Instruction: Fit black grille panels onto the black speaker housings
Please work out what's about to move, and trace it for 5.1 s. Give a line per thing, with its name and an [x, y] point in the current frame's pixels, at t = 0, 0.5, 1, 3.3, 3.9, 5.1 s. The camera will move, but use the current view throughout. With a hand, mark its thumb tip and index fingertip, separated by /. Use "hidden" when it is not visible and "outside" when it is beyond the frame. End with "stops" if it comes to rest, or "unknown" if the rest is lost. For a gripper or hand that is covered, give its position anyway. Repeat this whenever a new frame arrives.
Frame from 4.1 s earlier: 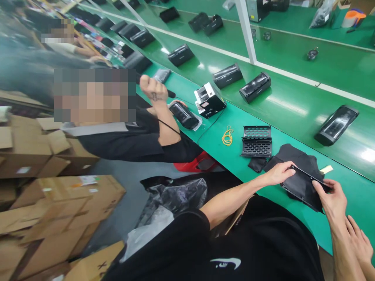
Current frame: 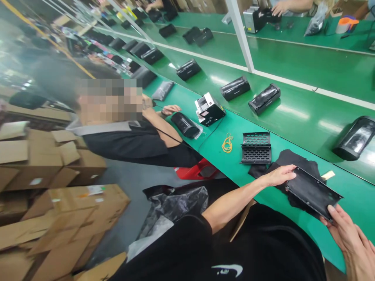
black grille panel lined with cloth: [312, 194] [312, 193] [312, 196] [313, 193] [307, 195] [303, 196]
left hand: [299, 176]/[302, 172] [299, 177]/[303, 173] [302, 180]/[305, 175] [301, 174]/[302, 174] [320, 186]/[318, 184] [315, 187]/[309, 187]

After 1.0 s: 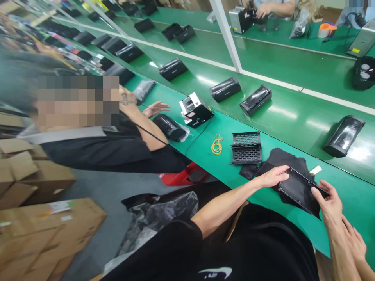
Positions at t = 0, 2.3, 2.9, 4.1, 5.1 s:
black grille panel lined with cloth: [302, 191] [303, 188] [297, 191] [293, 192] [301, 188]
left hand: [292, 176]/[295, 172] [291, 171]/[292, 171] [309, 181]/[307, 179] [304, 182]/[299, 183] [294, 161]/[298, 176]

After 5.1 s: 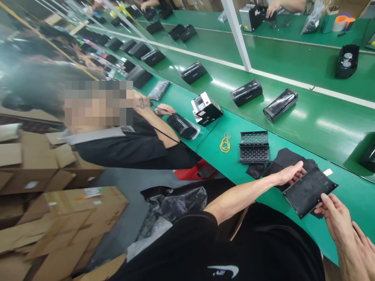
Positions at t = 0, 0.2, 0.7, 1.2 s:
black grille panel lined with cloth: [310, 191] [308, 190] [303, 176] [300, 149]
black speaker housing: [369, 155] [369, 155] [369, 155] [361, 117]
left hand: [302, 163]/[307, 178] [298, 166]/[308, 179] [297, 155]/[317, 172] [289, 135]/[310, 144]
right hand: [328, 204]/[325, 201] [318, 191]/[319, 195] outside [359, 139]/[372, 141]

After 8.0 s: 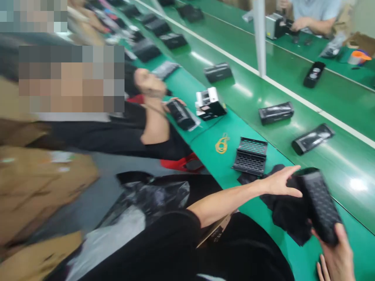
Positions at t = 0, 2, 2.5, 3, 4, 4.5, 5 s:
black perforated grille panel: [249, 162] [290, 191] [290, 190] [290, 190] [295, 186] [292, 200] [303, 223]
black cloth sheet: hidden [304, 222] [304, 221] [278, 195] [293, 192] [296, 199] [302, 218]
left hand: [304, 201]/[304, 171] [276, 180]/[273, 176] [297, 218]/[288, 220] [274, 187]/[279, 183] [286, 179]/[284, 179] [290, 186]/[288, 185] [294, 197]/[288, 193]

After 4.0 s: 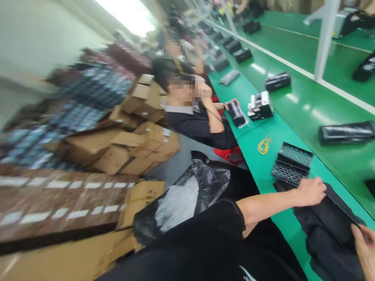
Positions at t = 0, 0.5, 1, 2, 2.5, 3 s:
black perforated grille panel: [340, 209] [340, 225] [354, 262] [359, 269] [364, 273] [370, 274]
black cloth sheet: [334, 215] [341, 225] [348, 254] [350, 260] [353, 262] [356, 261]
left hand: [327, 196]/[324, 195] [336, 207]/[330, 205] [340, 223]/[331, 214] [349, 236]/[340, 227] [350, 235]/[336, 223] [347, 233]/[342, 225]

